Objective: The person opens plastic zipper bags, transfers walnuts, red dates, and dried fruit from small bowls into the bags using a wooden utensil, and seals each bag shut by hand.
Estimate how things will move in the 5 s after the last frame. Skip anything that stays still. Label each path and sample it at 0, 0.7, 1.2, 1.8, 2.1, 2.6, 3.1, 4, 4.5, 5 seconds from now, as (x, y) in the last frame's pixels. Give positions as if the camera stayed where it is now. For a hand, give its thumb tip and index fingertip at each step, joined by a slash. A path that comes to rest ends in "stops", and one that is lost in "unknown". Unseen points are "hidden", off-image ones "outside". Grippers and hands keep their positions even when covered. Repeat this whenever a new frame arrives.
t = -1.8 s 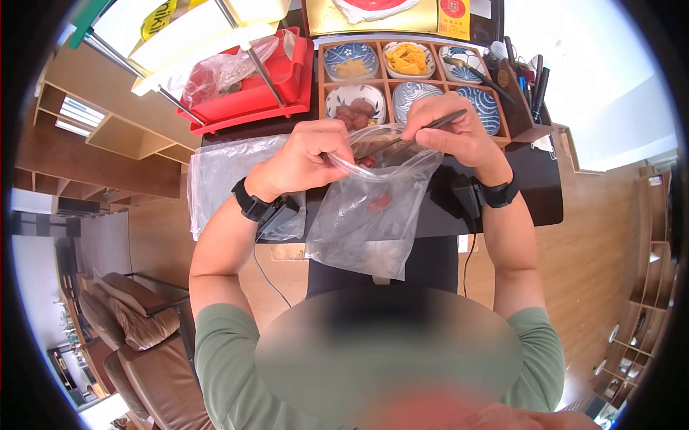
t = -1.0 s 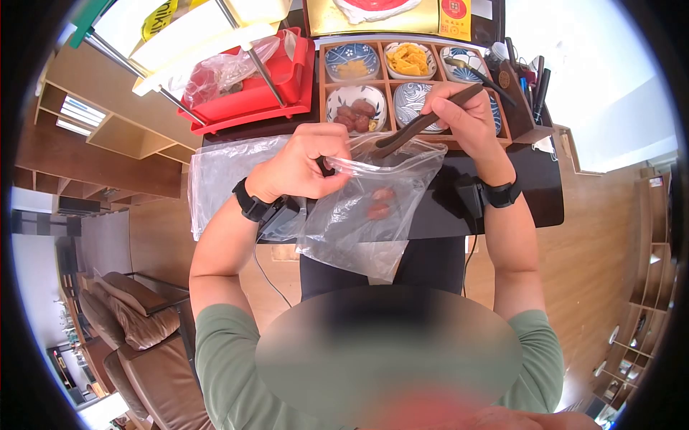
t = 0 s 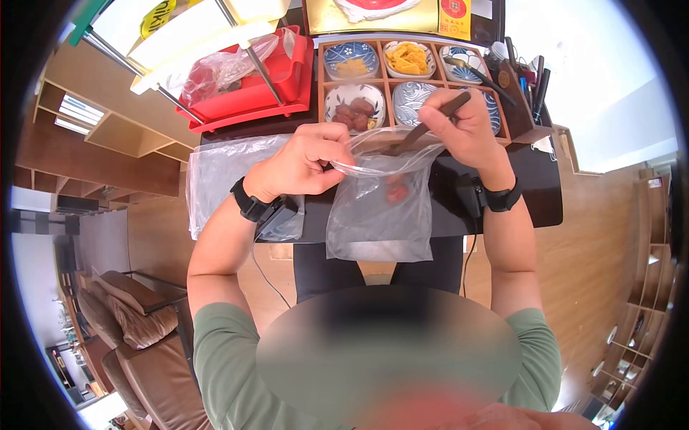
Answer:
dark wooden tongs: (430, 123) (433, 123) (439, 99) (404, 106) (403, 106) (409, 103) (402, 103) (400, 102) (397, 105) (416, 92)
right hand: (422, 113)/(427, 118) (416, 121)/(429, 125) (446, 87)/(440, 92) (402, 107)/(401, 101) (400, 109)/(398, 103) (406, 103)/(405, 96) (400, 105)/(398, 98) (398, 102)/(396, 96) (393, 106)/(390, 99) (421, 89)/(412, 86)

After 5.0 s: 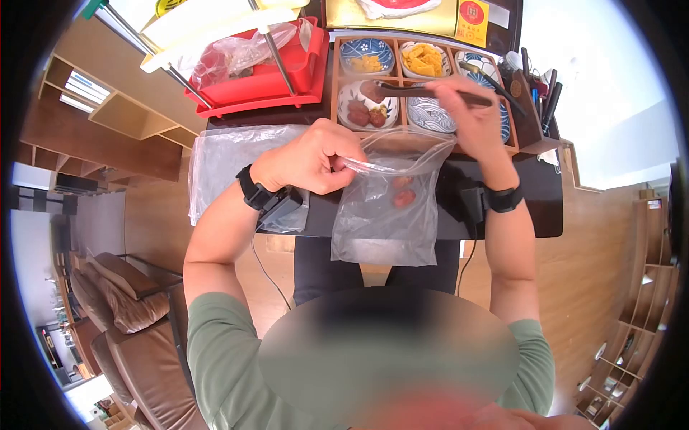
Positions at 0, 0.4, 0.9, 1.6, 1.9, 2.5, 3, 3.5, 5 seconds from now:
dark wooden tongs: (433, 94) (435, 98) (413, 104) (448, 103) (441, 131) (449, 129) (453, 126) (445, 90) (414, 110)
red date: hidden hidden (374, 118) (396, 127) (395, 154) (411, 151) (417, 151) (407, 160) (407, 160)
right hand: (437, 91)/(429, 87) (439, 96)/(432, 92) (406, 102)/(408, 97) (470, 89)/(454, 91) (450, 116)/(439, 123) (453, 123)/(444, 126) (458, 116)/(451, 118) (460, 85)/(449, 89) (413, 116)/(408, 109)

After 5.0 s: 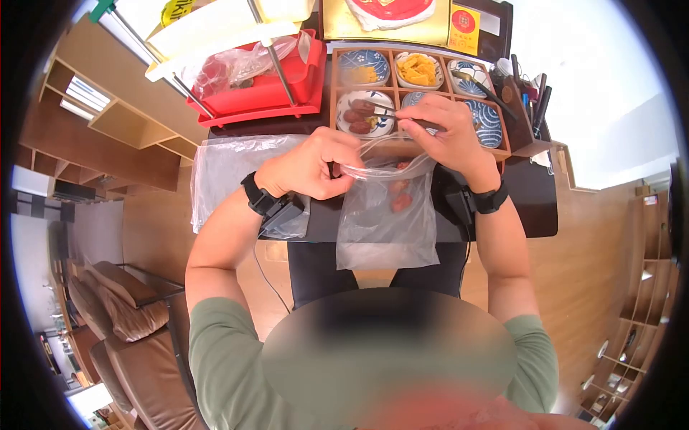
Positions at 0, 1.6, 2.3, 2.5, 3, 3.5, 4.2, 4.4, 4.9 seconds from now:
right hand: (409, 124)/(403, 117) (404, 121)/(399, 113) (415, 113)/(412, 108) (410, 119)/(407, 115) (416, 117)/(413, 112) (428, 113)/(424, 116) (422, 120)/(415, 116) (421, 119)/(414, 115) (418, 113)/(415, 109)

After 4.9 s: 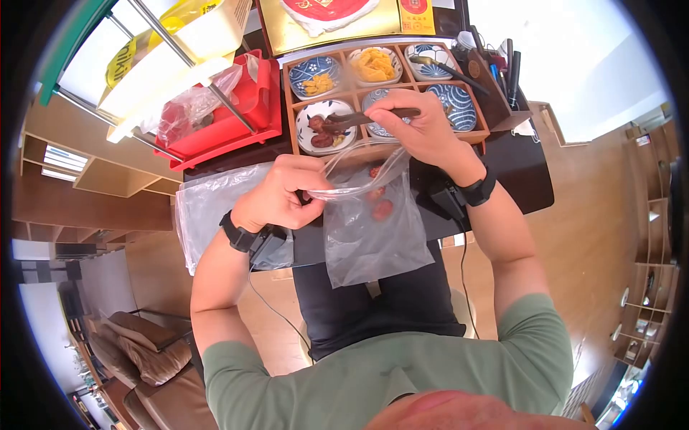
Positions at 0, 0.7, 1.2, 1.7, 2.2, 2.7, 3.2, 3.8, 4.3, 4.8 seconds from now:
dark wooden tongs: (371, 116) (372, 113) (372, 111) (376, 113) (378, 110) (372, 114) (376, 111) (375, 115) (365, 119) (349, 134)
right hand: (375, 117)/(372, 112) (378, 112)/(375, 107) (380, 108)/(375, 104) (381, 111)/(377, 109) (384, 108)/(380, 105) (380, 113)/(377, 110) (380, 112)/(381, 109) (376, 115)/(376, 114) (364, 120)/(364, 114) (339, 140)/(340, 131)

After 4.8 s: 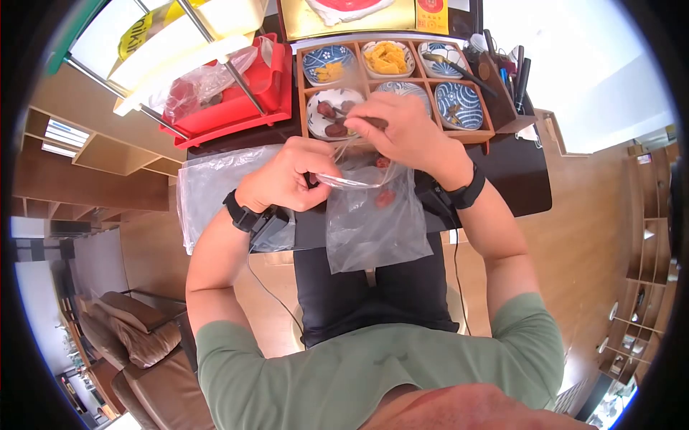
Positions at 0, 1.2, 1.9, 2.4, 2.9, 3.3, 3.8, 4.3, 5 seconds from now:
dark wooden tongs: (362, 121) (371, 114) (419, 121) (404, 130) (422, 104) (385, 111) (382, 113) (380, 116) (374, 117)
red date: (326, 110) (326, 110) (364, 142) (359, 158) (366, 175) stops
left hand: (325, 182)/(333, 183) (325, 183)/(331, 184) (325, 180)/(332, 176) (331, 173)/(345, 171) (328, 181)/(340, 179) (326, 183)/(341, 183) stops
right hand: (351, 126)/(352, 118) (364, 115)/(363, 111) (439, 93)/(428, 105) (405, 114)/(403, 125) (431, 82)/(422, 94) (391, 105)/(392, 102) (384, 113)/(382, 110) (383, 114)/(382, 110) (379, 118)/(374, 114)

